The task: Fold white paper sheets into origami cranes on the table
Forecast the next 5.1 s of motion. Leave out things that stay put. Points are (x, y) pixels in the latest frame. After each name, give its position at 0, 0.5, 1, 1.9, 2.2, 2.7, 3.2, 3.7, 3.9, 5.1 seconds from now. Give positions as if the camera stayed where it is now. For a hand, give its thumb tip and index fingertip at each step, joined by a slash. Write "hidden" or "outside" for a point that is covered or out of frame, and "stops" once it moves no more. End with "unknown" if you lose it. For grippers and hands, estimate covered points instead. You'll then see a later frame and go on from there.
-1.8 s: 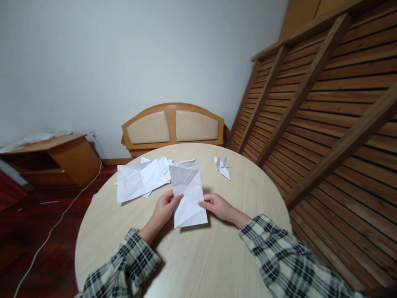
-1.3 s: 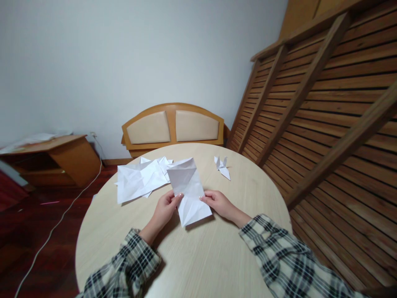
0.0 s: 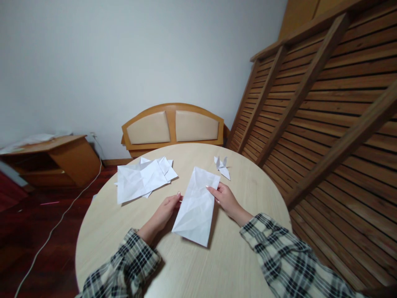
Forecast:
white origami paper sheet: (197, 207) (196, 182) (185, 181) (181, 184) (181, 185) (180, 185) (178, 183) (179, 181) (181, 183) (178, 184)
left hand: (184, 194)/(187, 205) (191, 206)/(191, 204) (177, 190)/(174, 194) (178, 189)/(175, 194) (185, 196)/(182, 203) (183, 194)/(180, 206) (184, 196)/(178, 210) (179, 190)/(181, 209) (180, 192)/(181, 208) (184, 195)/(183, 196)
right hand: (206, 187)/(206, 188) (207, 187)/(206, 190) (206, 188)/(206, 176) (207, 197)/(197, 192) (207, 197)/(197, 193) (207, 195)/(199, 190) (205, 190)/(205, 187) (205, 187)/(209, 191) (205, 187)/(209, 191) (198, 202)/(203, 204)

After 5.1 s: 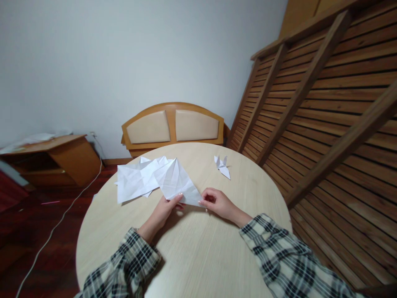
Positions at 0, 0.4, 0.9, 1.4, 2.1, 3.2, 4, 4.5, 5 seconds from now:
white origami paper sheet: (177, 184) (177, 183) (177, 188) (182, 188) (191, 193) (190, 191) (185, 190) (187, 185) (187, 187)
left hand: (183, 194)/(183, 195) (182, 191)/(182, 196) (187, 199)/(188, 211) (188, 198)/(189, 212) (197, 201)/(189, 216) (194, 200)/(188, 213) (191, 199)/(184, 216) (192, 194)/(189, 212) (192, 196)/(190, 214)
right hand: (198, 202)/(203, 204) (200, 195)/(206, 198) (205, 187)/(210, 190) (201, 191)/(200, 199) (194, 199)/(202, 214) (209, 186)/(205, 206) (216, 178)/(211, 197) (211, 180)/(211, 199) (208, 182)/(212, 200)

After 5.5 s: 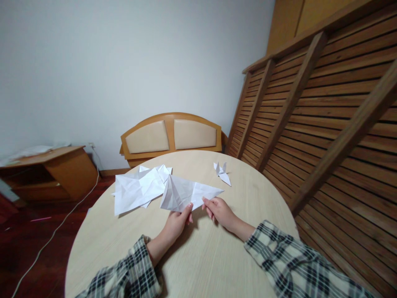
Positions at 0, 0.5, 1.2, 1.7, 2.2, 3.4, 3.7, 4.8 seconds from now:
white origami paper sheet: (187, 194) (188, 194) (196, 196) (189, 195) (175, 189) (187, 195) stops
left hand: (192, 203)/(191, 223) (193, 204)/(191, 224) (198, 217)/(192, 218) (192, 209)/(190, 219) (171, 194)/(169, 201) (181, 201)/(183, 203) (182, 201)/(184, 204) (186, 199)/(183, 205)
right hand: (201, 197)/(203, 210) (199, 200)/(202, 215) (198, 202)/(204, 216) (193, 221)/(198, 228) (201, 204)/(200, 193) (205, 207)/(202, 186) (205, 209)/(200, 196) (198, 208)/(195, 206)

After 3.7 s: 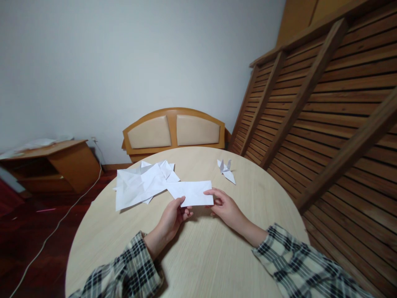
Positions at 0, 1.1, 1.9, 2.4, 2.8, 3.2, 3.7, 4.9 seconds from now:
left hand: (185, 198)/(187, 202) (189, 197)/(186, 202) (197, 203)/(192, 213) (201, 207)/(195, 224) (193, 199)/(186, 209) (190, 199)/(180, 209) (194, 205)/(187, 213) (199, 204)/(198, 217)
right hand: (209, 207)/(203, 194) (202, 206)/(199, 204) (206, 196)/(209, 200) (208, 194)/(212, 197) (207, 197)/(209, 197) (207, 199)/(207, 195) (210, 191)/(211, 194) (212, 190)/(217, 190)

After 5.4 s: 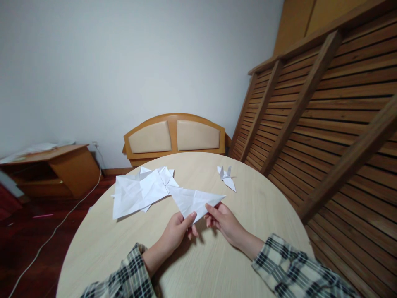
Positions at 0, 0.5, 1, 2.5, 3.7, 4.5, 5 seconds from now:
white origami paper sheet: (195, 202) (201, 207) (202, 204) (197, 201) (190, 196) (204, 217) (204, 217)
left hand: (198, 212)/(198, 229) (201, 216)/(200, 235) (204, 220)/(202, 231) (195, 210)/(193, 221) (182, 200)/(179, 213) (193, 211)/(190, 222) (192, 211)/(190, 222)
right hand: (205, 204)/(205, 209) (198, 213)/(203, 230) (200, 209)/(205, 228) (206, 203)/(207, 222) (213, 196)/(207, 217) (208, 203)/(198, 212) (209, 204)/(197, 204)

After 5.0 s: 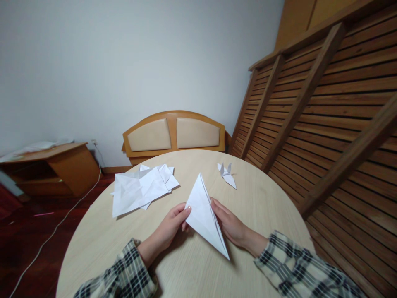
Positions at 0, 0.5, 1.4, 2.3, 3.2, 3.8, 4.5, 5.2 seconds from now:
white origami paper sheet: (205, 214) (206, 217) (209, 229) (209, 215) (203, 223) (198, 239) (198, 222) (199, 219)
left hand: (192, 208)/(190, 219) (194, 208)/(190, 219) (199, 214)/(198, 222) (213, 234)/(199, 199) (199, 229)/(201, 199) (197, 217)/(200, 203) (194, 216)/(194, 194) (194, 217)/(195, 196)
right hand: (210, 201)/(198, 201) (205, 205)/(197, 203) (200, 222)/(195, 217) (208, 219)/(201, 196) (205, 224)/(198, 200) (209, 224)/(194, 209) (213, 211)/(198, 197) (213, 213)/(199, 200)

